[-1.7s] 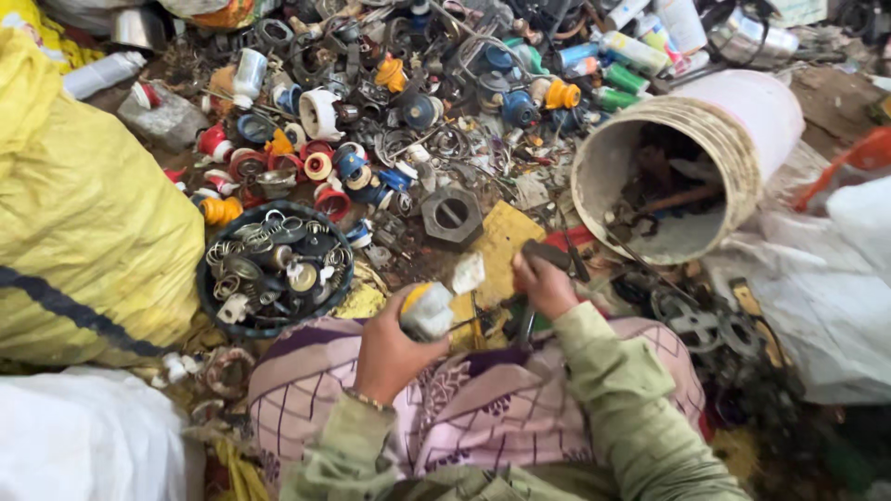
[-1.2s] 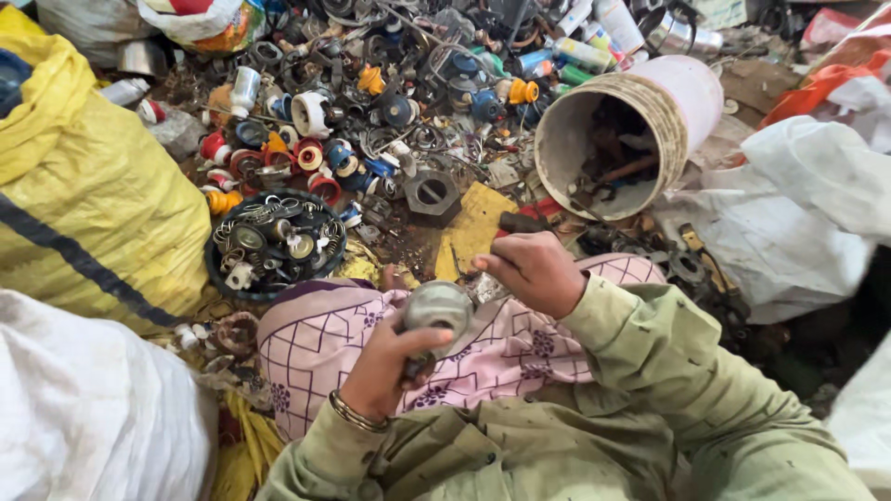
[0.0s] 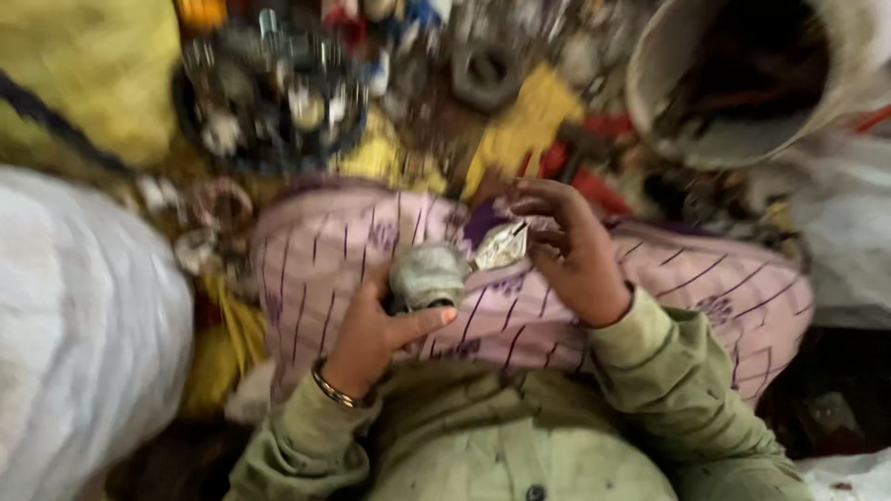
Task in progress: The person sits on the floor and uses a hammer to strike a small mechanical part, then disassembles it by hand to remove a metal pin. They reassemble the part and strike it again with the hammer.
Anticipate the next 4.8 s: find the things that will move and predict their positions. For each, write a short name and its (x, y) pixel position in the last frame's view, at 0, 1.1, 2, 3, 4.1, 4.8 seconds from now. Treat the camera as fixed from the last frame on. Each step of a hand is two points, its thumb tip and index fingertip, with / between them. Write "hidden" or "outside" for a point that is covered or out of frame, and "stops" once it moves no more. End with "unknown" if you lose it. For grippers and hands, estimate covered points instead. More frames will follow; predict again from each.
grey metal regulator with yellow cap: (427, 278) (437, 338) (481, 339) (481, 337) (460, 359) (457, 367)
small crushed silver gauge: (501, 245) (516, 320) (550, 297) (546, 296) (521, 338) (520, 368)
left hand: (443, 314)/(437, 267) (453, 382)/(440, 313) (453, 324)/(505, 338) (447, 324)/(514, 306) (457, 408)/(471, 321) (460, 412)/(473, 322)
right hand: (534, 244)/(522, 192) (519, 355)/(499, 296) (521, 328)/(545, 275) (522, 319)/(543, 264) (535, 296)/(501, 321) (521, 348)/(524, 362)

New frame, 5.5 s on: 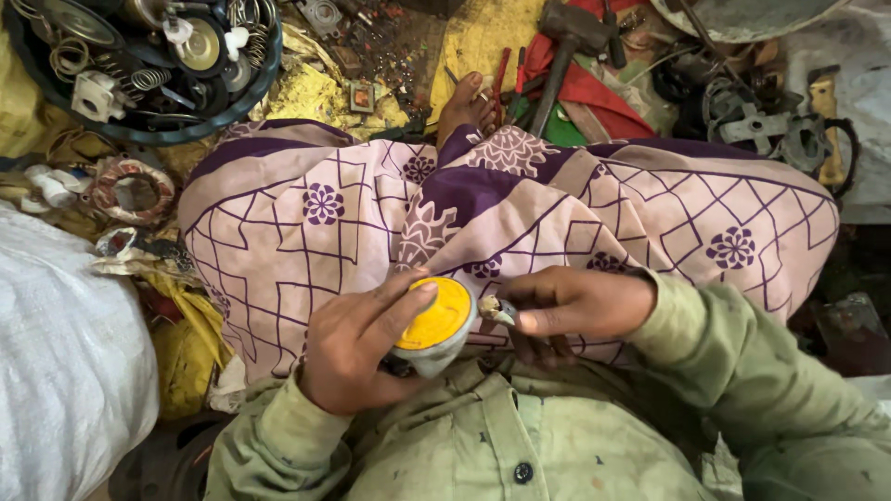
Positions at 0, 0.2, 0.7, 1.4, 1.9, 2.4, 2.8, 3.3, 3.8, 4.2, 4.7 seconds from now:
grey metal regulator with yellow cap: (433, 324) (441, 328) (448, 332) (415, 328) (419, 304) (433, 318) (437, 318) (440, 310) (447, 293) (462, 306) (466, 318)
small crushed silver gauge: (501, 310) (516, 314) (521, 319) (488, 326) (487, 302) (517, 331) (531, 315) (534, 281) (516, 281) (531, 286) (549, 287)
left hand: (434, 352)/(427, 284) (466, 358)/(436, 278) (429, 361)/(465, 316) (393, 371)/(445, 293) (395, 330)/(448, 285) (423, 361)/(454, 289) (453, 365)/(439, 277) (469, 344)/(432, 266) (461, 323)/(453, 282) (489, 341)/(459, 270) (477, 352)/(458, 291)
right hand: (525, 321)/(484, 313) (531, 344)/(490, 316) (529, 352)/(506, 307) (462, 365)/(467, 296) (472, 355)/(504, 269) (495, 379)/(499, 282) (524, 307)/(512, 299) (526, 271)/(521, 260) (541, 282)/(511, 249) (524, 314)/(525, 258) (541, 263)/(557, 298)

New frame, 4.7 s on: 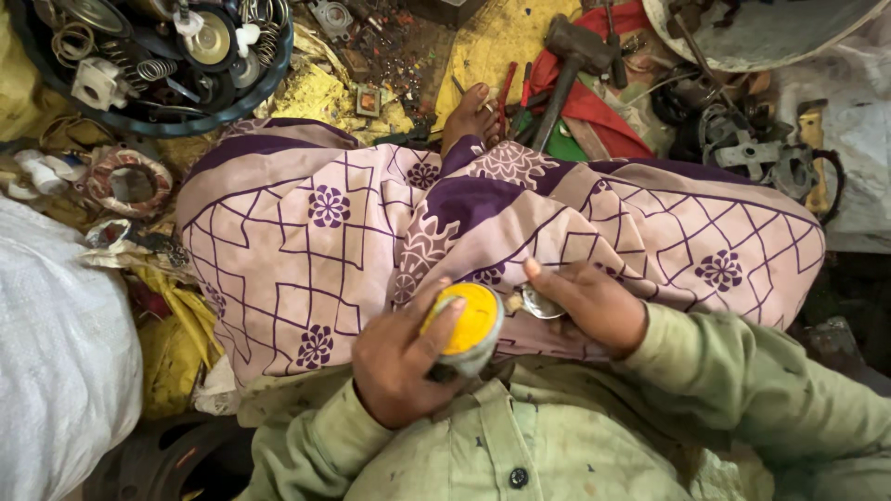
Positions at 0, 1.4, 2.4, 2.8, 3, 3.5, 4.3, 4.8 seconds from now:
grey metal regulator with yellow cap: (464, 327) (432, 323) (442, 329) (453, 313) (452, 312) (456, 315) (451, 375) (467, 371)
small crushed silver gauge: (543, 299) (526, 313) (529, 327) (532, 296) (530, 296) (527, 286) (524, 358) (527, 347)
left hand: (472, 361)/(458, 300) (452, 368)/(428, 281) (452, 376)/(440, 289) (477, 348)/(445, 268) (479, 347)/(447, 264) (486, 346)/(445, 262) (454, 440)/(479, 310) (468, 420)/(487, 319)
right hand: (536, 275)/(550, 310) (522, 308)/(511, 318) (551, 289)/(521, 349) (540, 289)/(532, 253) (522, 344)/(523, 256) (524, 294)/(514, 265) (508, 415)/(517, 344) (504, 313)/(520, 318)

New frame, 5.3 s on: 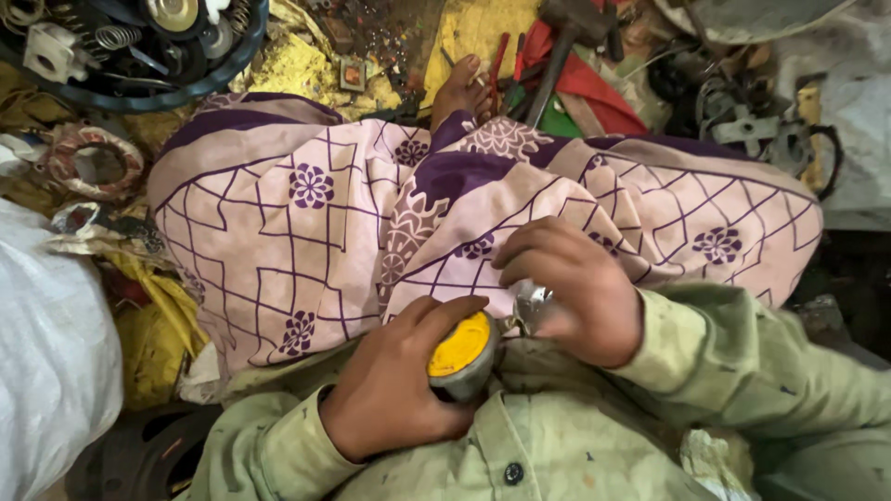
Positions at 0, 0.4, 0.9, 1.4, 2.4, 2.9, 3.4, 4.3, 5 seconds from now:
grey metal regulator with yellow cap: (462, 355) (444, 370) (432, 357) (466, 339) (462, 298) (418, 310) (413, 306) (416, 307) (369, 297)
small crushed silver gauge: (532, 305) (537, 326) (525, 310) (547, 292) (576, 208) (569, 245) (553, 270) (528, 265) (315, 70)
left hand: (467, 404)/(477, 302) (461, 421)/(476, 316) (455, 409)/(460, 299) (497, 410)/(500, 297) (507, 356)/(478, 225) (456, 361)/(429, 249) (451, 358)/(424, 247) (455, 355)/(430, 245) (412, 336)/(369, 241)
right hand: (521, 337)/(520, 277) (810, 191)/(646, 210) (540, 386)/(557, 266) (537, 320)/(551, 240) (613, 198)/(561, 199) (530, 262)/(520, 232) (514, 270)/(509, 242) (527, 259)/(524, 228) (343, 77)/(366, 86)

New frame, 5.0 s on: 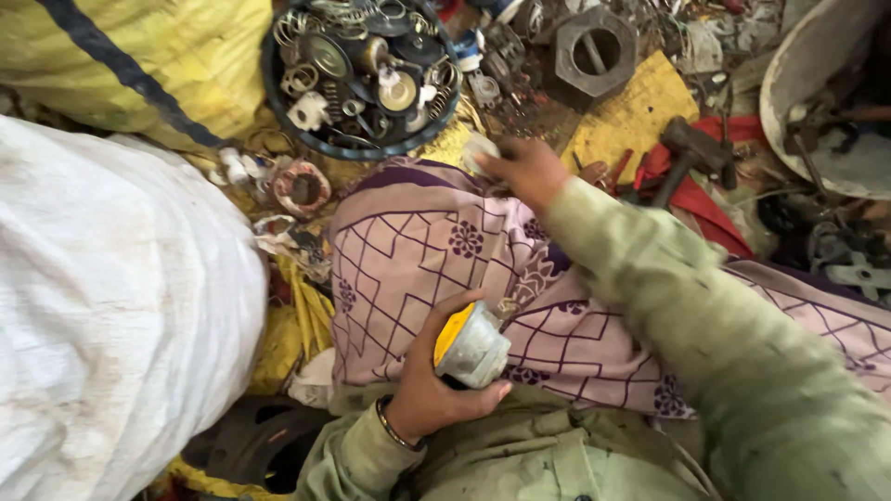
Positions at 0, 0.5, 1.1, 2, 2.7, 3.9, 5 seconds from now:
grey metal regulator with yellow cap: (471, 345) (434, 350) (495, 391) (511, 423) (522, 414) (519, 412) (531, 400)
small crushed silver gauge: (480, 153) (391, 125) stops
left hand: (502, 392)/(480, 295) (466, 396)/(445, 299) (530, 410)/(503, 338) (540, 456)/(534, 366) (540, 483)/(550, 341) (507, 448)/(552, 344) (531, 421)/(568, 354)
right hand: (476, 157)/(490, 166) (537, 188)/(528, 183) (535, 411)/(539, 357) (560, 435)/(548, 389) (564, 422)/(567, 389) (577, 401)/(568, 373) (579, 409)/(585, 372)

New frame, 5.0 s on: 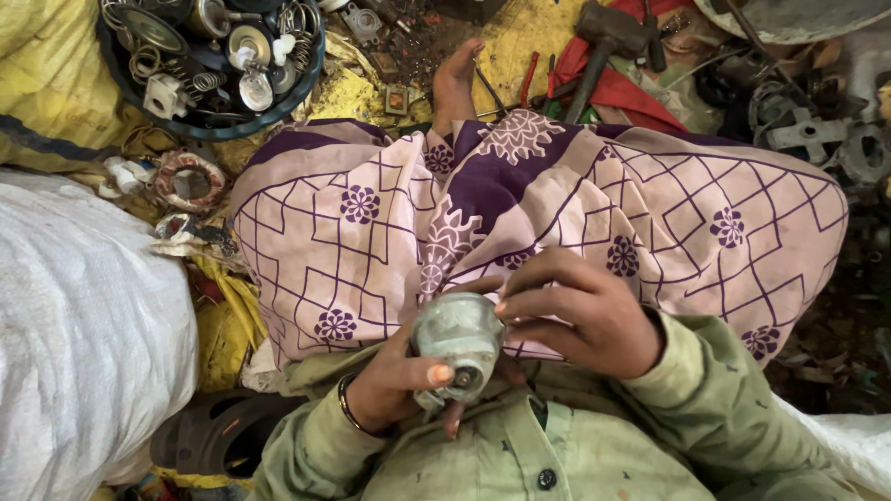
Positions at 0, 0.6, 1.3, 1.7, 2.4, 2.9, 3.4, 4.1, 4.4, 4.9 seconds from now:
grey metal regulator with yellow cap: (457, 344) (460, 358) (481, 370) (480, 370) (488, 395) (486, 389) (484, 401) (447, 296) (430, 282) (431, 274)
left hand: (439, 367)/(503, 289) (453, 394)/(499, 293) (505, 441)/(512, 291) (497, 440)/(503, 290) (492, 470)/(502, 302) (497, 460)/(508, 293) (496, 483)/(508, 299) (402, 277)/(455, 259) (377, 268)/(452, 238) (376, 265)/(454, 240)
right hand: (517, 342)/(513, 304) (523, 358)/(518, 324) (544, 360)/(552, 349) (539, 389)/(537, 330) (559, 361)/(563, 395) (550, 406)/(548, 356) (568, 396)/(594, 406) (545, 312)/(537, 299) (515, 333)/(505, 317) (489, 384)/(492, 329)

